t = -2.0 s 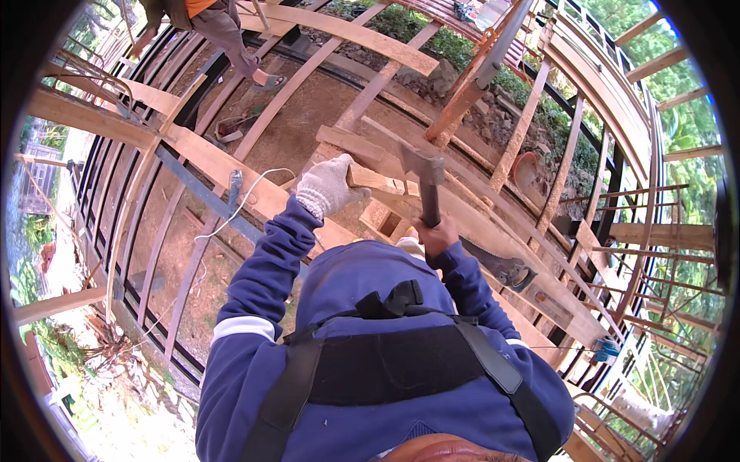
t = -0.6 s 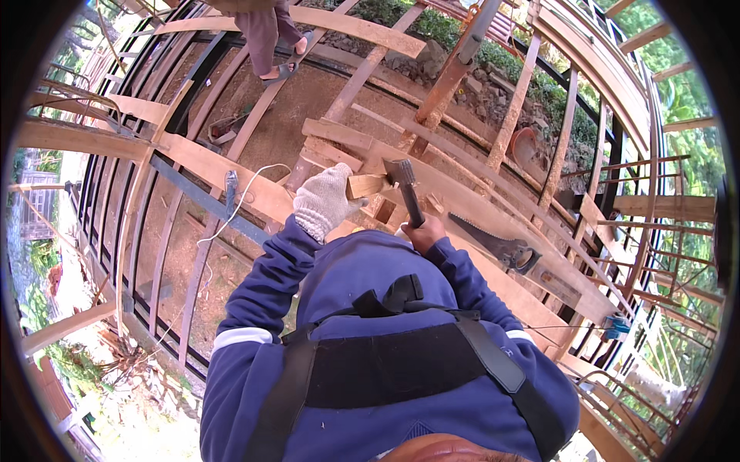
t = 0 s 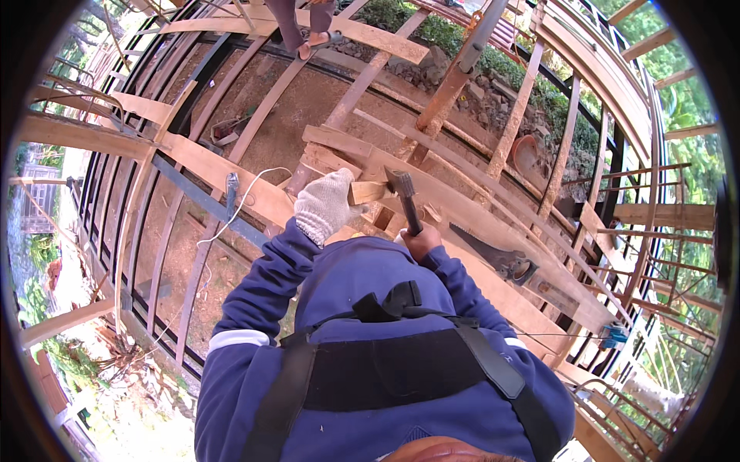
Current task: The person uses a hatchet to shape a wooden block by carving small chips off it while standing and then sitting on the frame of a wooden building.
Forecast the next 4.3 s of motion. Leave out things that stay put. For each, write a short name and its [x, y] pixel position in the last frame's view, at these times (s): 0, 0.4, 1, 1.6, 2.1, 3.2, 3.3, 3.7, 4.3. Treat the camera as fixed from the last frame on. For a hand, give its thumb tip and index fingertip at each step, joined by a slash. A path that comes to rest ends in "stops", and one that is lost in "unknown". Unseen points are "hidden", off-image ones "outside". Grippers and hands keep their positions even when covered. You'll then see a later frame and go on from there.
hatchet: [406, 196] [510, 183] [413, 179] [402, 197] [496, 191] [423, 187] [450, 186] [460, 207] [457, 206]
notched wooden block: [370, 191] [377, 182] [368, 181] [371, 186] [376, 179] [372, 184] [362, 177] [353, 178] [390, 192]
left hand: [366, 202]/[350, 179] [361, 197]/[344, 174] [363, 195]/[345, 171] [360, 199]/[344, 175] [362, 192]/[348, 169] [360, 197]/[338, 178] [348, 185]/[327, 177] [316, 177]/[319, 178] [376, 207]/[352, 190]
right hand: [402, 225]/[409, 226] [438, 197]/[444, 197] [405, 222]/[410, 228] [402, 225]/[406, 225] [428, 205]/[434, 210] [411, 222]/[415, 224] [424, 216]/[426, 222] [439, 223]/[443, 224] [444, 224]/[449, 223]

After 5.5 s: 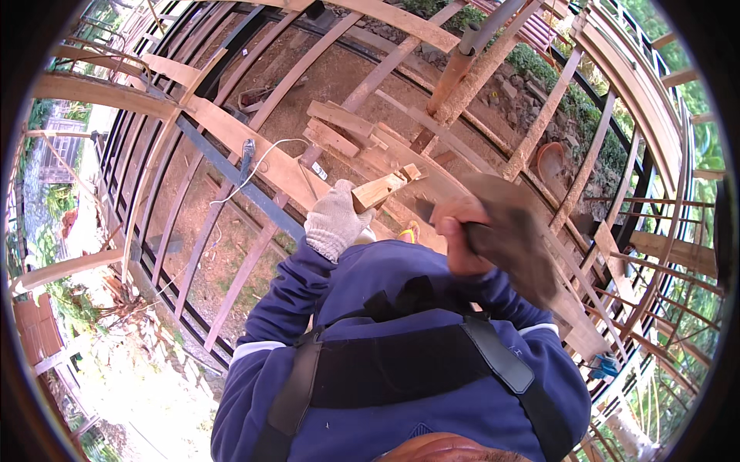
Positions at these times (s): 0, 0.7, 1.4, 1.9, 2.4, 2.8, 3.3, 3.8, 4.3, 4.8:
hatchet: [503, 237] [474, 235] [425, 206] [450, 218] [409, 235] [474, 240] [488, 233] [487, 219] [474, 205] [417, 199]
left hand: [371, 209]/[352, 191] [375, 214]/[355, 199] [378, 214]/[356, 197] [379, 209]/[356, 191] [369, 209]/[346, 189] [370, 202]/[348, 181] [373, 201]/[346, 182] [377, 200]/[352, 183] [379, 209]/[355, 187] [382, 220]/[360, 199]
right hand: [441, 218]/[443, 222] [432, 230]/[437, 231] [420, 231]/[428, 227] [432, 227]/[434, 226] [427, 252]/[432, 240] [479, 258]/[487, 253] [485, 247]/[495, 244] [492, 236]/[501, 231] [467, 219]/[476, 210] [418, 221]/[424, 208]

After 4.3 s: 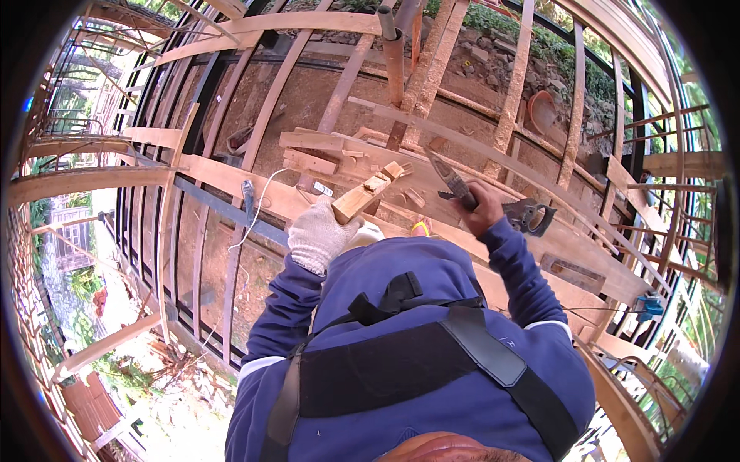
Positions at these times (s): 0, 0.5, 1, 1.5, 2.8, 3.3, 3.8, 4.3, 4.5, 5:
hatchet: [457, 187] [396, 199] [395, 201] [444, 208] [393, 199] [403, 192] [496, 214] [429, 178] [500, 229] [435, 197]
notched wooden block: [365, 193] [364, 211] [369, 209] [373, 199] [365, 203] [364, 206] [369, 205] [362, 203] stops
left hand: [359, 221]/[332, 207] [366, 230]/[340, 216] [370, 233]/[346, 219] [370, 231]/[345, 219] [363, 225]/[340, 216] [367, 228]/[342, 216] [368, 233]/[346, 218] [362, 230]/[336, 219] [361, 223]/[333, 214] [363, 224]/[336, 215]
right hand: [453, 203]/[460, 192] [402, 221]/[406, 206] [410, 222]/[412, 213] [408, 216]/[410, 205] [405, 221]/[405, 211] [408, 220]/[410, 208] [419, 217]/[420, 214] [417, 215]/[421, 209] [414, 217]/[416, 216] [393, 222]/[397, 213]

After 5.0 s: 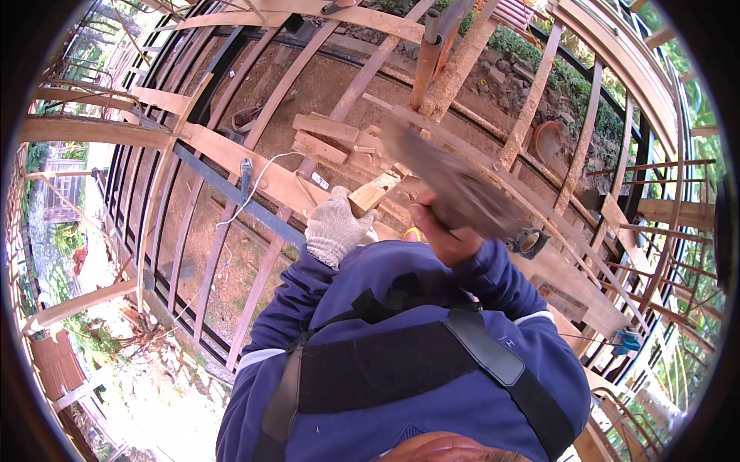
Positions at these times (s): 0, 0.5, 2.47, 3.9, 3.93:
hatchet: [457, 194] [422, 177] [443, 179] [466, 204] [468, 220]
notched wooden block: [376, 191] [372, 191] [371, 178] [358, 173] [357, 173]
left hand: [372, 213]/[346, 200] [370, 212]/[342, 199] [369, 195]/[335, 167] [348, 180]/[325, 165] [349, 180]/[326, 165]
right hand: [413, 211]/[417, 204] [412, 208]/[416, 201] [433, 208]/[436, 206] [390, 196]/[394, 186] [388, 198]/[393, 189]

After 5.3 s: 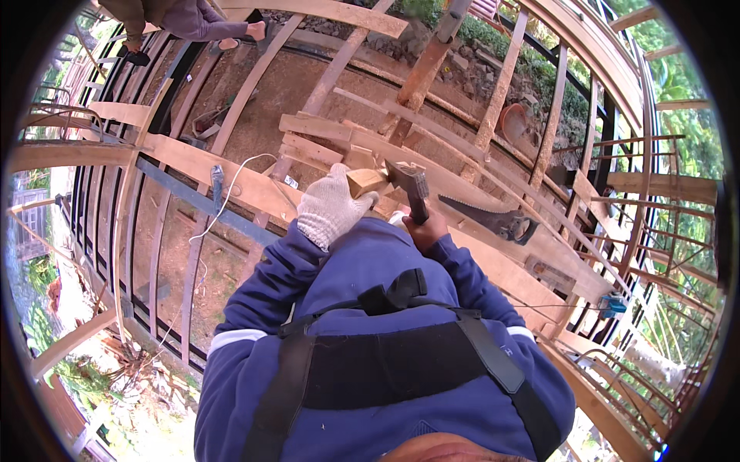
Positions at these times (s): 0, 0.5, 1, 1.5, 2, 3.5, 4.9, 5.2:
hatchet: [413, 188] [440, 196] [541, 268] [461, 181] [410, 175] [372, 183] [407, 184] [437, 197]
notched wooden block: [369, 180] [377, 182] [370, 182] [374, 181] [366, 182] [382, 178] [365, 182] [357, 193]
left hand: [376, 190]/[346, 171] [374, 197]/[344, 178] [367, 196]/[336, 182] [367, 197]/[336, 180] [363, 189]/[333, 172] [368, 186]/[347, 161] [360, 194]/[330, 176] [338, 209]/[309, 201]
right hand: [406, 210]/[413, 207] [414, 212]/[419, 208] [436, 210]/[444, 204] [417, 205]/[424, 201] [400, 209]/[406, 210] [382, 216]/[382, 209] [400, 213]/[406, 213] [427, 226]/[436, 224]

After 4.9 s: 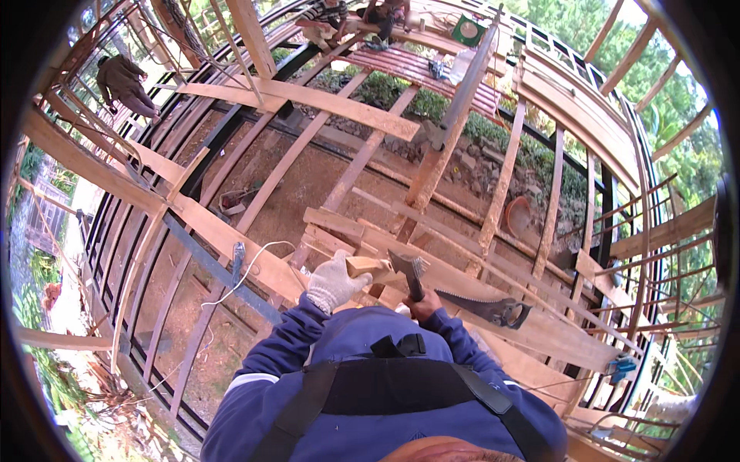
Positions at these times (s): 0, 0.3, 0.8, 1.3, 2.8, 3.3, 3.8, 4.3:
hatchet: [410, 275] [437, 286] [451, 300] [441, 307] [440, 287] [430, 285] [373, 289] [342, 265]
notched wooden block: [372, 268] [365, 278] [386, 277] [403, 276] [387, 286] [360, 319] [308, 374] [275, 367]
left hand: [368, 277]/[344, 261] [349, 290]/[324, 281] [382, 288]/[363, 275] [406, 285]/[387, 265] [388, 304]/[363, 288] [353, 339]/[340, 334] [307, 388]/[312, 385] [276, 382]/[280, 382]
right hand: [402, 300]/[408, 300] [427, 312]/[436, 311] [447, 331]/[454, 326] [440, 331]/[447, 326] [440, 312]/[442, 306] [428, 312]/[432, 311] [387, 308]/[392, 303] [353, 286]/[360, 281]

